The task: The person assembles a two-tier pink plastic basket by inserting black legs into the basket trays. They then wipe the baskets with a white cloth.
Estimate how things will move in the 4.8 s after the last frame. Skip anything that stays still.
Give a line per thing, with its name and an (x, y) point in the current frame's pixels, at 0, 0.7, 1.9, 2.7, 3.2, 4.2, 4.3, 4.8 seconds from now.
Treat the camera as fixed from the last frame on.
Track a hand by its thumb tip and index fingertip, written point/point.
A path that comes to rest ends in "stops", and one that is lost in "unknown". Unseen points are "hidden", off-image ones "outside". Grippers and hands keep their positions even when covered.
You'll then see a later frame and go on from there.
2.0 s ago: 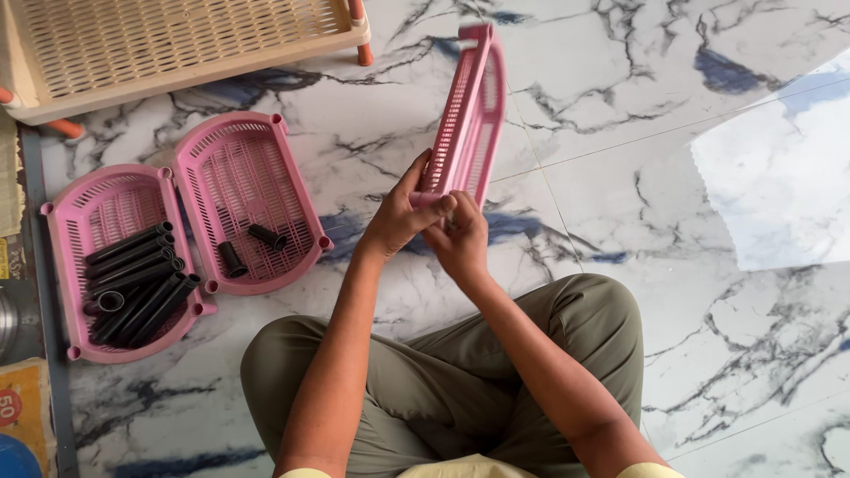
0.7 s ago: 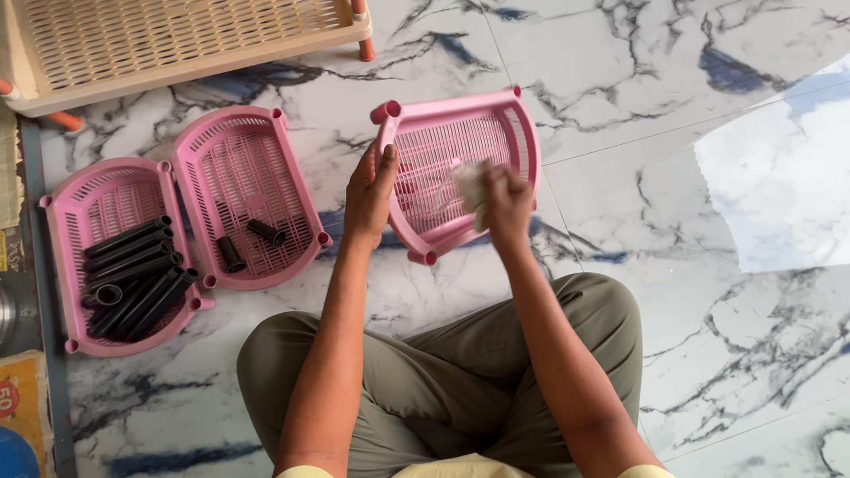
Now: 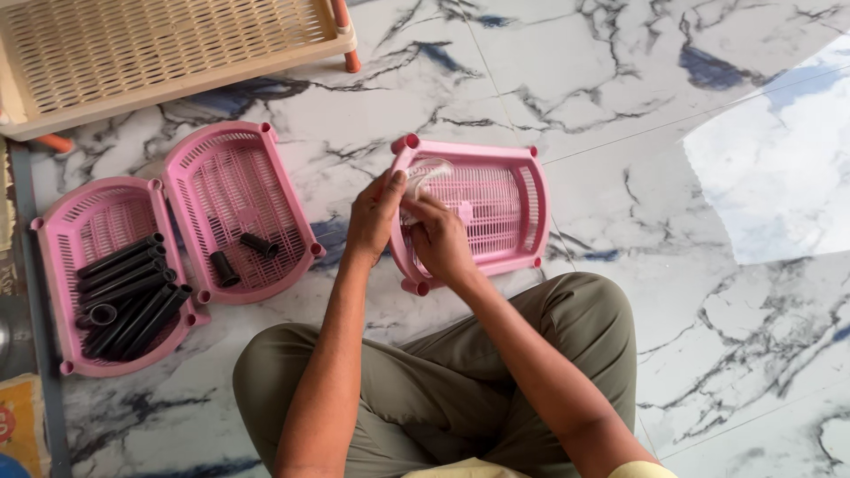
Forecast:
pink plastic basket tray: (470, 212) (432, 183) (433, 183) (438, 184) (418, 177) (452, 193) (454, 195) (391, 163)
white cloth: (425, 182) (459, 197) (511, 150) (527, 155) (523, 162) (493, 163) (468, 166) (406, 202)
left hand: (399, 172)/(411, 174) (353, 160)/(358, 166) (345, 177)/(343, 205) (336, 170)/(333, 203) (317, 157)/(336, 195) (363, 173)/(384, 169) (367, 174)/(389, 172) (296, 170)/(314, 159)
right hand: (428, 228)/(409, 202) (471, 228)/(447, 209) (510, 174)/(499, 148) (521, 184)/(520, 160) (500, 182)/(515, 150) (477, 173)/(488, 149) (454, 185)/(454, 156) (405, 235)/(402, 215)

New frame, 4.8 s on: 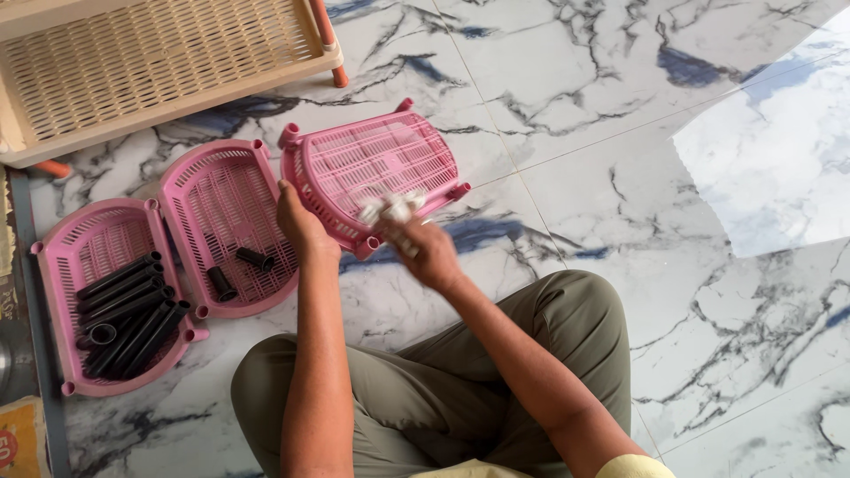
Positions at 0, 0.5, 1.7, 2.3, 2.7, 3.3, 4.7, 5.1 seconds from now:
pink plastic basket tray: (375, 173) (410, 167) (429, 174) (401, 133) (396, 159) (383, 155) (369, 157) (369, 157)
white cloth: (390, 210) (461, 206) (488, 208) (432, 199) (465, 229) (444, 258) (325, 257) (440, 247)
short black plastic leg: (254, 258) (254, 258) (254, 258) (254, 258) (254, 258) (254, 258) (258, 200) (348, 180)
left hand: (280, 183)/(298, 172) (334, 167)/(348, 152) (385, 193)/(364, 175) (388, 179)/(385, 175) (385, 207)/(366, 189) (355, 195)/(330, 189) (235, 191)/(242, 182) (377, 183)/(394, 181)
right hand: (391, 242)/(387, 223) (484, 172)/(471, 170) (524, 167)/(515, 155) (440, 213)/(429, 205) (461, 179)/(474, 182) (441, 201)/(452, 199) (301, 220)/(305, 198) (428, 197)/(428, 181)

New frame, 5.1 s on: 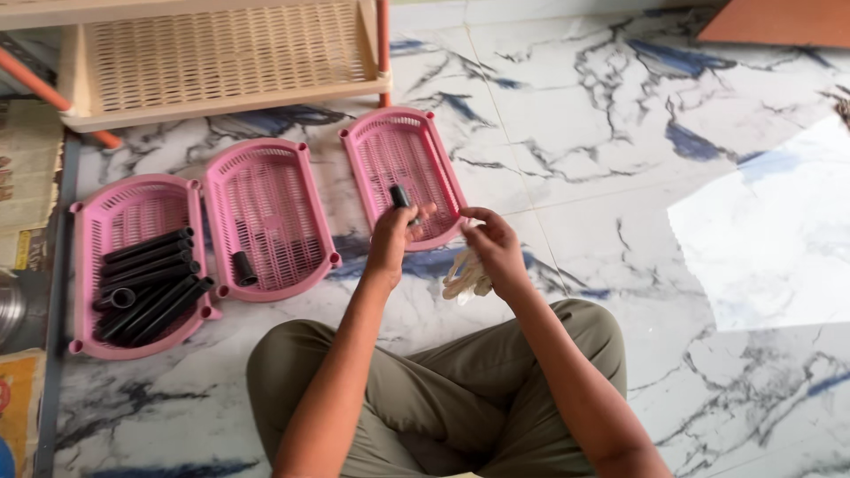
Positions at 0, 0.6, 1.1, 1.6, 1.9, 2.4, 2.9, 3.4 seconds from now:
white cloth: (466, 274) (471, 269) (462, 239) (473, 231) (475, 251) (452, 243) (457, 243) (500, 240)
short black plastic leg: (401, 199) (470, 235) (440, 212) (469, 243) (469, 237) (449, 247) (453, 245) (463, 231)
left hand: (414, 204)/(429, 205) (465, 250)/(475, 255) (441, 222)/(447, 233) (463, 252)/(463, 235) (471, 241)/(457, 226) (430, 222)/(437, 245) (441, 220)/(440, 234) (434, 217)/(440, 223)
right hand: (463, 224)/(463, 209) (494, 215)/(509, 202) (465, 243)/(464, 219) (470, 237)/(471, 222) (479, 226)/(470, 226) (449, 266)/(448, 252) (449, 261)/(453, 249) (528, 210)/(514, 213)

